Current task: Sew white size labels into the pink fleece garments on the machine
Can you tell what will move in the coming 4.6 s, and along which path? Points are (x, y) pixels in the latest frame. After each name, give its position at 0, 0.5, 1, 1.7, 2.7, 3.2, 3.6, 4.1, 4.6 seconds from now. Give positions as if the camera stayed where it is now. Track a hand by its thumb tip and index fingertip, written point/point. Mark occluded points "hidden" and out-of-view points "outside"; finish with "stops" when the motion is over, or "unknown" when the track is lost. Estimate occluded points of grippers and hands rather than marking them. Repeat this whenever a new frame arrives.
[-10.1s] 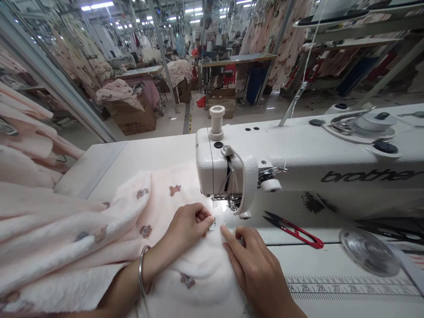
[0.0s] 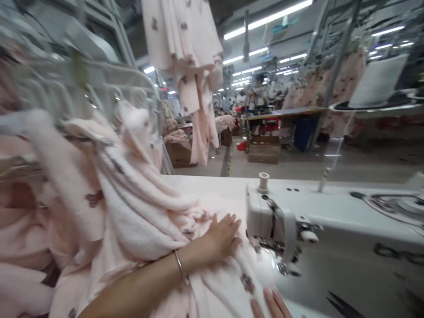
pink fleece garment: (176, 225) (176, 235) (176, 235) (176, 235) (182, 247) stops
white size label: hidden (154, 148) outside outside (252, 283) (250, 274) (256, 275) stops
left hand: (241, 237)/(243, 224) (152, 142)/(161, 142) outside outside (251, 270)/(249, 275) (246, 265)/(245, 269) (256, 266)/(251, 272) (253, 267)/(249, 272) (251, 265)/(248, 262)

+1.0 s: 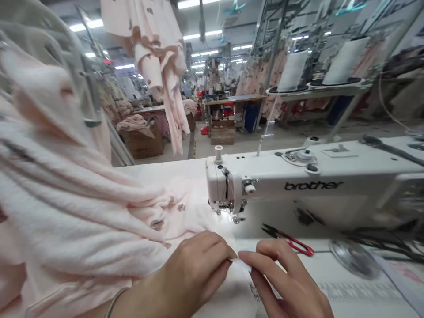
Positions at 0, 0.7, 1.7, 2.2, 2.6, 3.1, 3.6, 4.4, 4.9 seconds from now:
pink fleece garment: (126, 225) (126, 225) (152, 231) (150, 232) (152, 230) stops
white size label: (240, 264) (236, 258) (218, 239) (216, 233) (221, 232) stops
left hand: (226, 264)/(236, 262) (237, 260)/(232, 256) (216, 230)/(215, 234) (213, 227)/(212, 230) (220, 226)/(217, 232) (219, 227)/(216, 232) (217, 226)/(215, 225) (212, 255)/(224, 238) (212, 255)/(224, 238)
right hand: (259, 266)/(245, 253) (242, 254)/(245, 272) (239, 276)/(232, 256) (233, 264)/(227, 255) (231, 254)/(231, 235) (231, 255)/(228, 234) stops

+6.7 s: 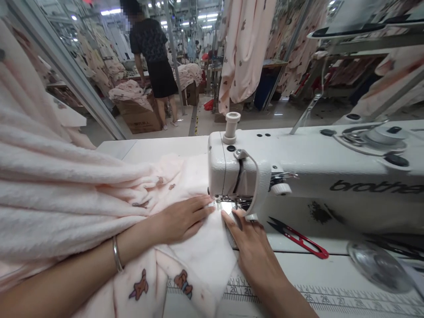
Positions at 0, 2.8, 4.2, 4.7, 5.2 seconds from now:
pink fleece garment: hidden hidden hidden (148, 268) (123, 235)

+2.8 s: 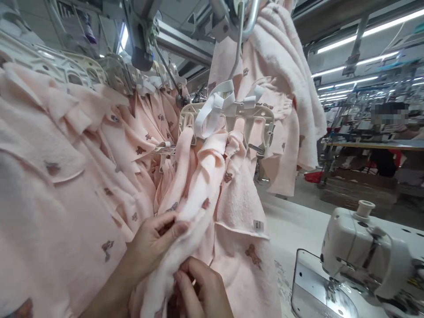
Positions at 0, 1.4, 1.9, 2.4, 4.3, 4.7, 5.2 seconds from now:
pink fleece garment: (189, 221) hidden (257, 276) (239, 242) (237, 239) (251, 227) (251, 227)

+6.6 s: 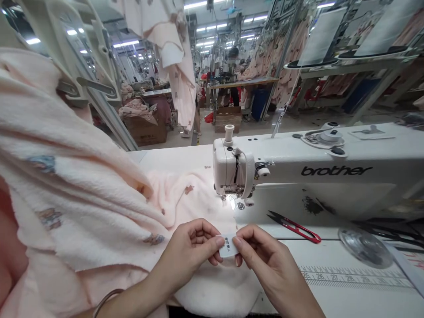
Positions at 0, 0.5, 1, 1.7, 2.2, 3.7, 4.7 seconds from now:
pink fleece garment: (129, 221) (143, 223) (148, 222) (150, 222) (150, 223) (152, 214) (153, 213)
white size label: (228, 246) (222, 218) (228, 218) (226, 221) (226, 220) (223, 213) (221, 203)
left hand: (230, 239)/(221, 244) (218, 212)/(217, 214) (227, 212)/(223, 216) (224, 215)/(221, 220) (218, 218)/(219, 208) (214, 235)/(224, 219) (212, 223)/(223, 210)
right hand: (234, 234)/(237, 250) (239, 262)/(234, 244) (240, 237)/(239, 237) (238, 241)/(234, 224) (238, 241)/(233, 224) (241, 208)/(231, 204) (250, 228)/(227, 210)

